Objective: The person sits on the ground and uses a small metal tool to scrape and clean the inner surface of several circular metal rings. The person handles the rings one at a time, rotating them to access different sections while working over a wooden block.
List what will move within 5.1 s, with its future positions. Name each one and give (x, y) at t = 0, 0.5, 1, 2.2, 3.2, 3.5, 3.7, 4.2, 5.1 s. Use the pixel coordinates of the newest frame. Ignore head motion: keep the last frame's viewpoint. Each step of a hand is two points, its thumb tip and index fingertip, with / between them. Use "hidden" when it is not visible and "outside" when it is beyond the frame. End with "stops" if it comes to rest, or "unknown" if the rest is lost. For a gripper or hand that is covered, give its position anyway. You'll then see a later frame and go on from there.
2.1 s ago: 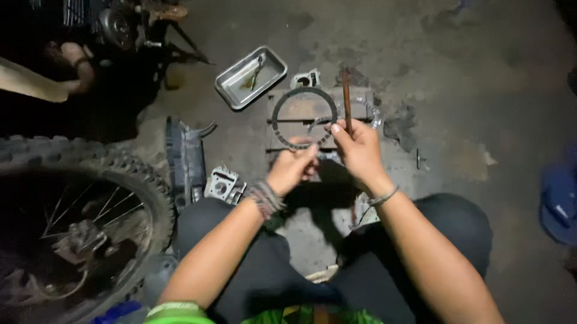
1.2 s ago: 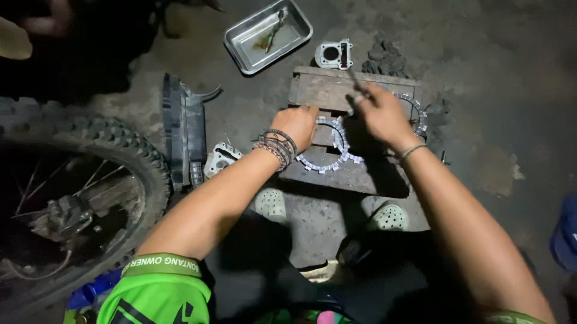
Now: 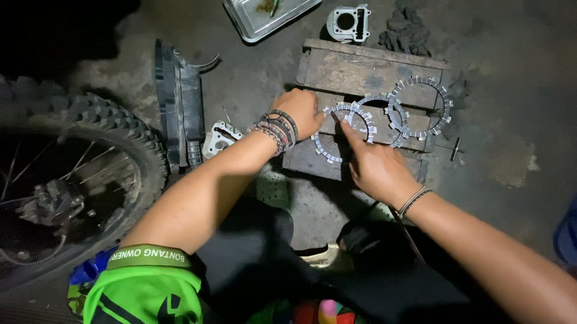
toothed clutch friction ring: (343, 133) (343, 141) (345, 154) stops
orange hacksaw blade: (379, 184) (376, 197) (374, 210) (370, 204) (368, 201) (400, 193) (380, 197) (379, 199) (377, 202)
left hand: (321, 109)/(308, 117) (320, 118)/(307, 127) (321, 129)/(309, 140) (322, 130)/(310, 138) (319, 130)/(305, 141) (321, 138)/(306, 142) (319, 132)/(305, 142) (322, 136)/(308, 139) (323, 135)/(313, 136)
right hand: (356, 167)/(345, 125) (356, 179)/(343, 134) (358, 191)/(344, 147) (355, 179)/(337, 146) (354, 179)/(335, 148) (375, 175)/(364, 129) (355, 186)/(342, 145) (356, 185)/(340, 142) (361, 185)/(340, 139)

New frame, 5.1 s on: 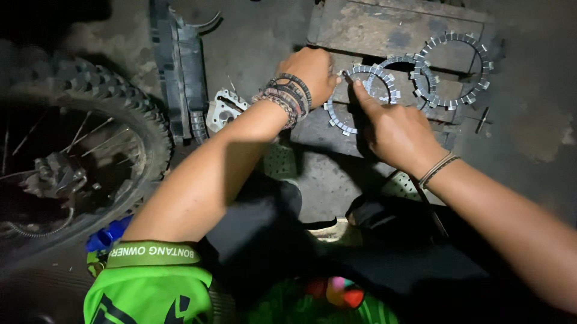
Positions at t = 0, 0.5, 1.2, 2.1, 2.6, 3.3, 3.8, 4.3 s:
orange hacksaw blade: (397, 151) (391, 153) (393, 153) (393, 158) (391, 160) (382, 156) stops
right hand: (380, 134)/(358, 82) (376, 133)/(356, 81) (373, 134)/(356, 83) (372, 139)/(356, 90) (377, 134)/(356, 90) (370, 131)/(350, 89) stops

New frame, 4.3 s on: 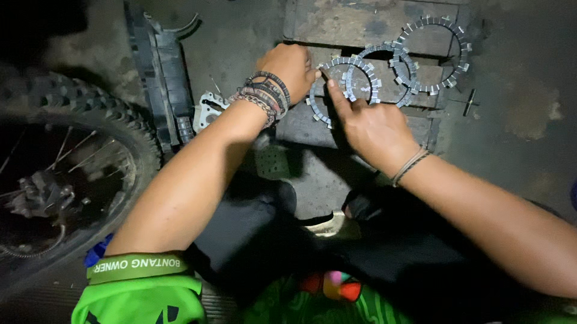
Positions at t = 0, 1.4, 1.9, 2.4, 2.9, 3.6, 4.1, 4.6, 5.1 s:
orange hacksaw blade: (370, 147) (371, 147) (388, 144) (381, 143) (377, 143) (390, 145) (380, 143) (387, 140) (395, 135)
right hand: (354, 120)/(332, 81) (355, 119)/(331, 79) (372, 126)/(344, 78) (372, 122)/(343, 78) (364, 120)/(337, 78) (382, 130)/(345, 85) (367, 120)/(338, 79) (376, 122)/(338, 79) (369, 116)/(346, 72)

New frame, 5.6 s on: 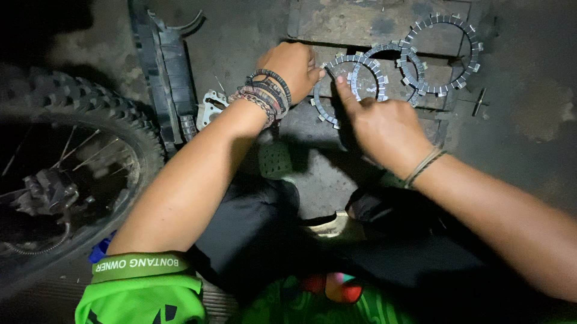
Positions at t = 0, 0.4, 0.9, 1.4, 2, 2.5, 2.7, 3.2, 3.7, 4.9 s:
orange hacksaw blade: (380, 146) (370, 150) (368, 151) (369, 149) (369, 149) (364, 149) (365, 150) (367, 150) (368, 149) (391, 139)
right hand: (368, 126)/(341, 78) (355, 127)/(337, 79) (357, 130)/(336, 80) (362, 130)/(334, 81) (361, 123)/(335, 81) (353, 118)/(332, 81) (354, 122)/(334, 84) (353, 121)/(334, 81) (359, 120)/(335, 80) (369, 122)/(343, 76)

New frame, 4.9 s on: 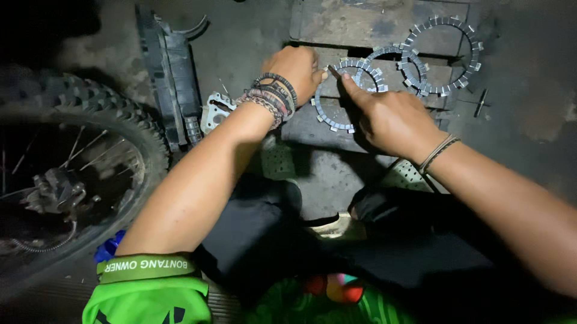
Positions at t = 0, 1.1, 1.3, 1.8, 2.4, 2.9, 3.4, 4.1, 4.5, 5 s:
orange hacksaw blade: (392, 138) (391, 141) (388, 137) (385, 136) (383, 136) (385, 136) (384, 133) (377, 136) (372, 138) (371, 141)
right hand: (370, 121)/(344, 76) (370, 132)/(344, 79) (367, 127)/(347, 83) (365, 127)/(342, 86) (369, 123)/(347, 86) (371, 124)/(347, 86) (371, 125)/(348, 86) (365, 117)/(343, 84) (362, 116)/(340, 84) (359, 118)/(339, 87)

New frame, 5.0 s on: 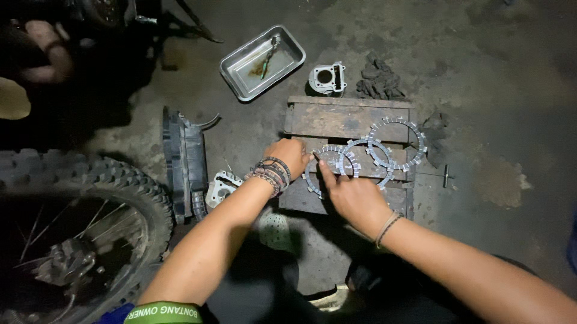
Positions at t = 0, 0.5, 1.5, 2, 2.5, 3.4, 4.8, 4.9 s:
toothed clutch friction ring: (331, 172) (330, 170) (348, 175) (337, 158) (327, 161) (324, 154) (329, 169) (329, 167)
orange hacksaw blade: (353, 207) (405, 197) (413, 228) (426, 218) (371, 231) (368, 228) (407, 213) (406, 212)
left hand: (308, 156)/(302, 153) (316, 163)/(299, 160) (331, 174)/(330, 172) (305, 149)/(302, 143) (303, 148)/(300, 143) (297, 142)/(294, 137) (306, 147)/(306, 146) (307, 146)/(306, 145)
right hand: (341, 189)/(323, 165) (372, 179)/(358, 147) (395, 178)/(387, 134) (410, 176)/(409, 129) (354, 214)/(338, 170) (355, 217)/(336, 171) (397, 183)/(401, 131) (398, 182)/(400, 130)

